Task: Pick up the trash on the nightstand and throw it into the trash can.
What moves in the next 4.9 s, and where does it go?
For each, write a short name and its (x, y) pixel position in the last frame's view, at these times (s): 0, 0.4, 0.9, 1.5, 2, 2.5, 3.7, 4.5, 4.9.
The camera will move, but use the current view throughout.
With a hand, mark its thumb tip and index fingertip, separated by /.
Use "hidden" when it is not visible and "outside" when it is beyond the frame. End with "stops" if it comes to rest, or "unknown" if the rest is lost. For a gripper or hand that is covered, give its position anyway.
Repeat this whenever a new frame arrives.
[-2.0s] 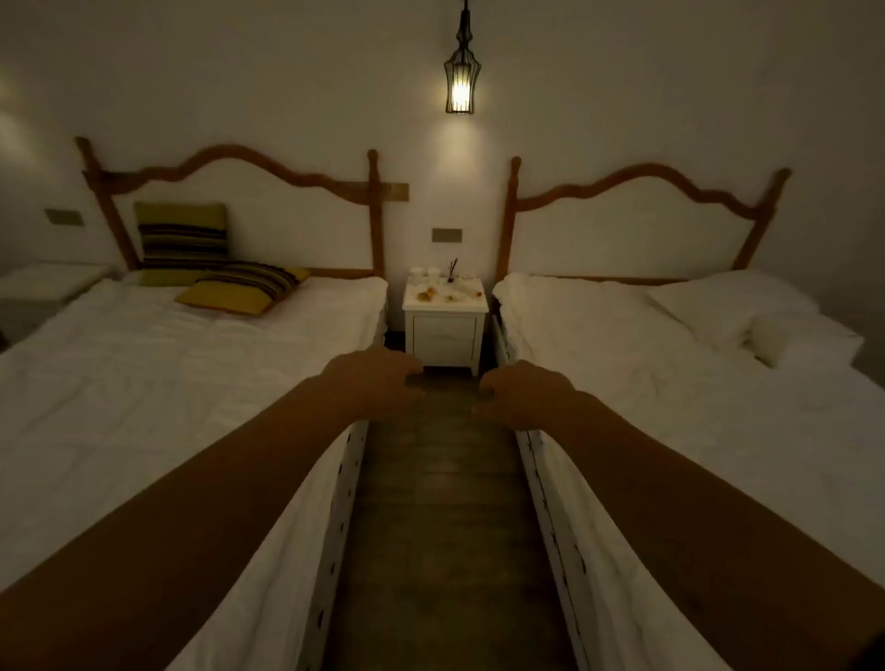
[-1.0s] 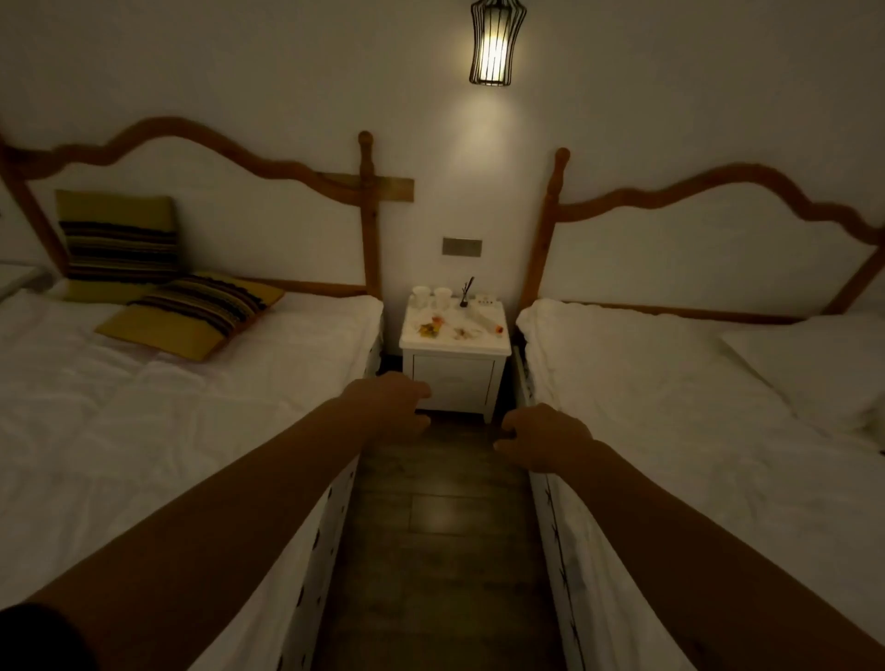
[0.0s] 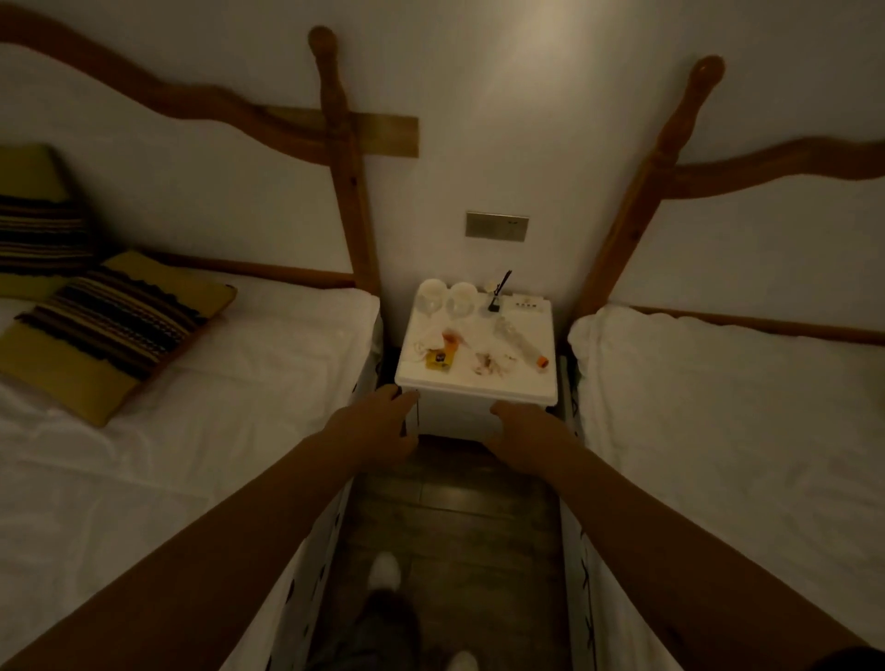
orange snack wrapper with crumpled tissue: (442, 351) (442, 351) (442, 351) (439, 339) (441, 333) (442, 337) (359, 314) outside hidden
clear plastic bottle with orange cap: (521, 344) (521, 344) (521, 344) (521, 344) (521, 344) (511, 338) (394, 290) outside hidden
left hand: (420, 436)/(417, 385) (440, 360)/(438, 324) (449, 354)/(434, 331) (443, 346)/(434, 330) (448, 338)/(442, 329) (444, 342)/(439, 337) (363, 318)/(352, 313) outside unknown
right hand: (482, 438)/(490, 411) (480, 368)/(485, 355) (466, 350)/(474, 335) (455, 341)/(451, 340) (445, 350)/(437, 337) (502, 337)/(507, 325) (407, 314)/(400, 273) outside unknown

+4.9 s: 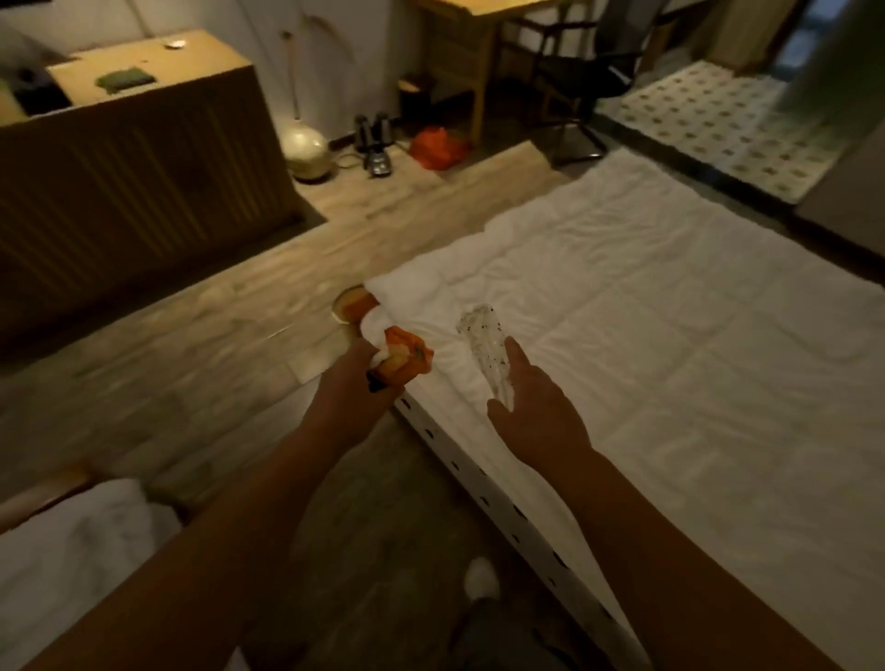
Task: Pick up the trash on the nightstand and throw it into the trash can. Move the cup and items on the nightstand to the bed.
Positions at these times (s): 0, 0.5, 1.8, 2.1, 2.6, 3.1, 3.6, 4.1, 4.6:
orange snack wrapper with crumpled tissue: (401, 358) (286, 288) (328, 223) (364, 273) (369, 321) (373, 334) (373, 334) (373, 334) hidden
clear plastic bottle with orange cap: (488, 351) (347, 254) (358, 236) (363, 276) (375, 321) (369, 318) (369, 318) (369, 318) hidden
left hand: (406, 383)/(382, 365) (288, 279)/(260, 270) (312, 184)/(308, 173) (348, 241)/(351, 232) (356, 292)/(363, 286) (360, 282)/(370, 276) (365, 221)/(380, 213) (357, 148)/(401, 124) (273, 211)/(337, 162)
right hand: (487, 395)/(512, 332) (347, 269)/(348, 224) (329, 215)/(353, 218) (341, 256)/(358, 259) (361, 298)/(367, 307) (357, 292)/(375, 296) (363, 226)/(376, 235) (354, 203)/(388, 209) (259, 302)/(278, 321)

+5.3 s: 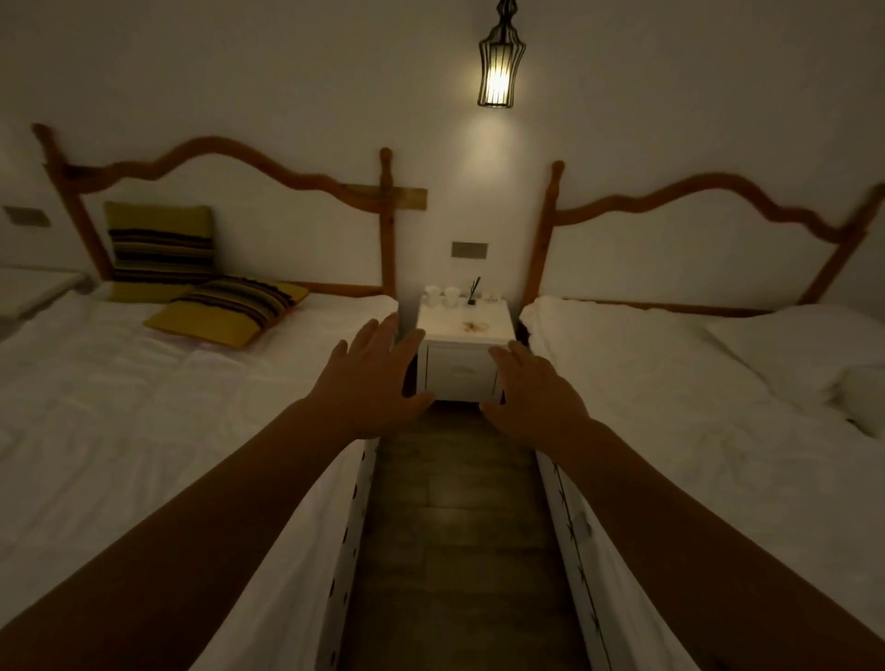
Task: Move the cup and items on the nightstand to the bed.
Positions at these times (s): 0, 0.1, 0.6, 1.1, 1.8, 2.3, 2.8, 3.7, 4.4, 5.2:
white cup: (431, 295) (431, 295) (431, 295) (431, 295) (431, 295) (431, 295) (431, 295) (434, 293) (394, 296) (301, 372)
white cup: (451, 295) (451, 295) (451, 295) (451, 295) (451, 295) (451, 295) (451, 295) (447, 297) (414, 295) (317, 352)
left hand: (435, 390)/(417, 319) (425, 361)/(412, 299) (445, 297)/(434, 260) (452, 262)/(439, 237) (443, 239)/(436, 227) (442, 255)/(433, 249) (442, 290)/(435, 279) (439, 298)/(439, 290) (402, 301)/(395, 291) (317, 371)/(295, 363)
right hand: (478, 402)/(493, 342) (471, 380)/(487, 326) (475, 312)/(483, 281) (472, 269)/(476, 250) (457, 255)/(465, 246) (453, 265)/(457, 260) (443, 292)/(448, 284) (445, 303)/(442, 292) (415, 300)/(406, 291) (324, 360)/(306, 353)

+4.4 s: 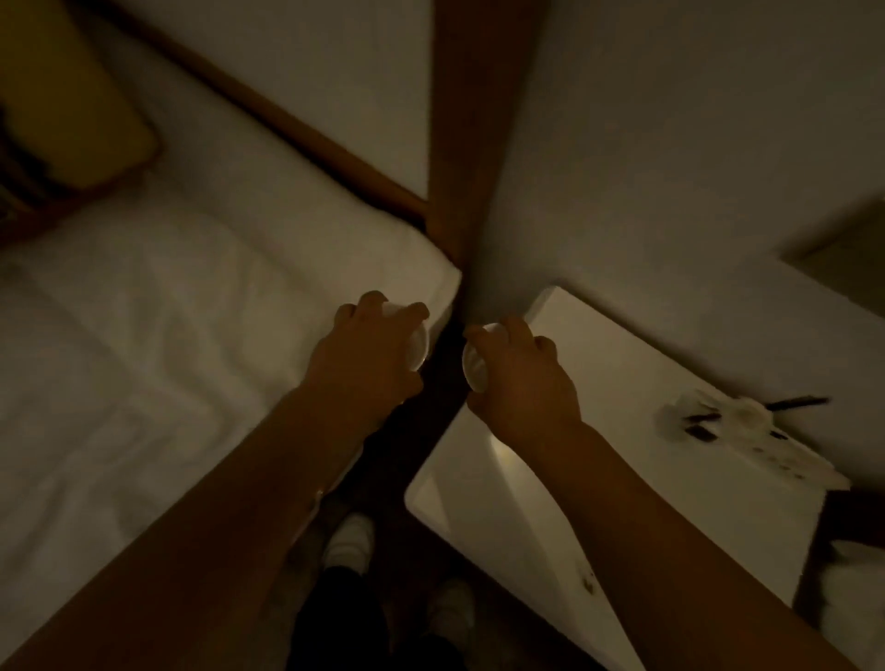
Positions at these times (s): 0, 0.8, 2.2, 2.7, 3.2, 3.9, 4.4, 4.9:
white cup: (401, 338) outside outside stops
white cup: (487, 360) outside outside stops
reed diffuser with white rose: (726, 421) (726, 421) (726, 421) (726, 421) (726, 421) (706, 414) (697, 410) (518, 369)
small white acrylic sign: (794, 462) (794, 462) (794, 462) (794, 462) (794, 462) (794, 462) (761, 441) (587, 379)
left hand: (416, 378)/(421, 307) outside outside outside (537, 483)/(531, 402) (723, 450)/(709, 406) (707, 427)/(701, 399) (544, 373)/(528, 345)
right hand: (473, 391)/(468, 327) outside outside (65, 520)/(84, 421) (527, 502)/(565, 438) (771, 479)/(804, 442) (770, 444)/(766, 423) (600, 383)/(594, 381)

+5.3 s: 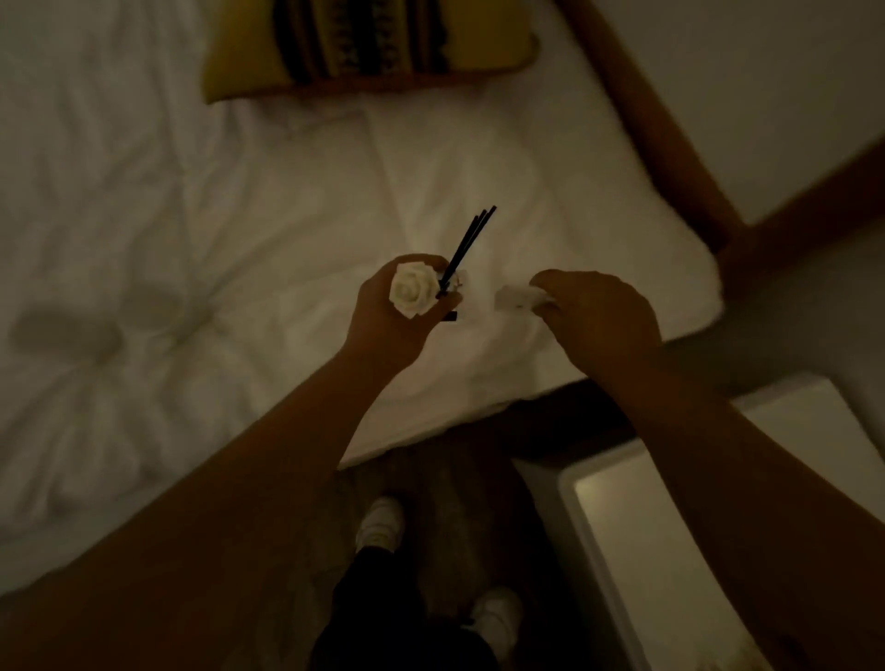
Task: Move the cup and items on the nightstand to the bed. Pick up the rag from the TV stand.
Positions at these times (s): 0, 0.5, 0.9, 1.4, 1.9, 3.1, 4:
reed diffuser with white rose: (426, 291) (216, 278) (240, 282) (227, 282) (227, 282) hidden hidden
small white acrylic sign: (526, 297) (307, 267) (312, 266) (304, 247) (304, 247) hidden hidden
left hand: (448, 303)/(440, 273) (266, 277)/(253, 263) (278, 286)/(268, 274) (262, 319)/(240, 279) (8, 489)/outside unknown
right hand: (541, 302)/(539, 305) (331, 262)/(331, 263) (341, 261)/(339, 264) (327, 284)/(318, 229) (168, 403)/(140, 301) unknown

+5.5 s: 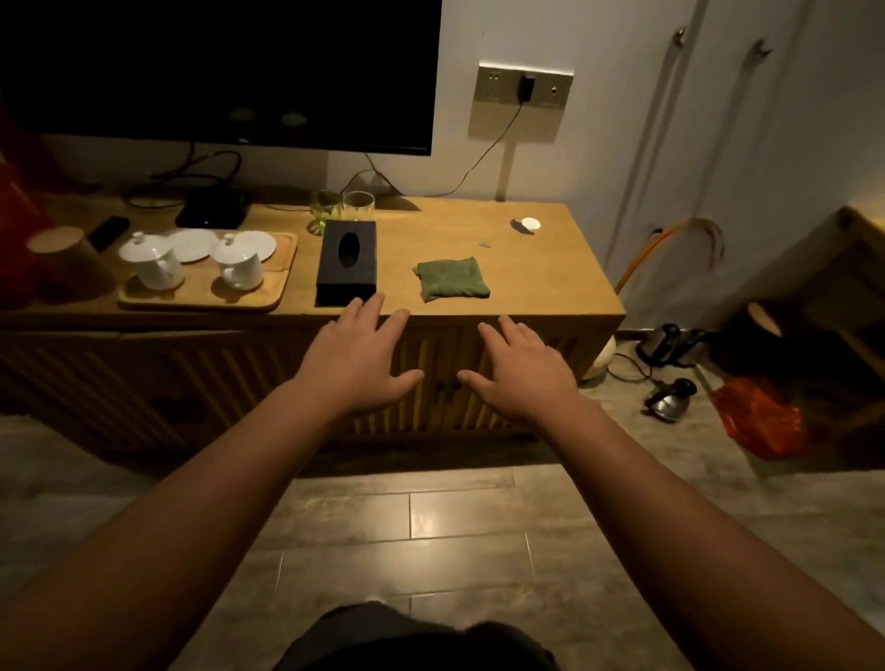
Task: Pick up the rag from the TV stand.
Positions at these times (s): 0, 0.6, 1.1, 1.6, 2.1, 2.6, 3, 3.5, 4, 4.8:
green rag: (451, 278) (451, 278) (451, 278) (455, 283) (472, 259) (543, 278) (663, 505) outside hidden hidden
left hand: (424, 366)/(406, 300) (450, 281)/(439, 253) (447, 275)/(437, 267) (445, 280)/(441, 277) (460, 256)/(462, 253) (540, 261)/(547, 258) (677, 465)/(690, 472) unknown
right hand: (460, 367)/(482, 316) (478, 282)/(483, 268) (466, 278)/(463, 260) (464, 279)/(464, 270) (487, 264)/(487, 258) (571, 292)/(580, 281) (709, 555)/(742, 558) unknown

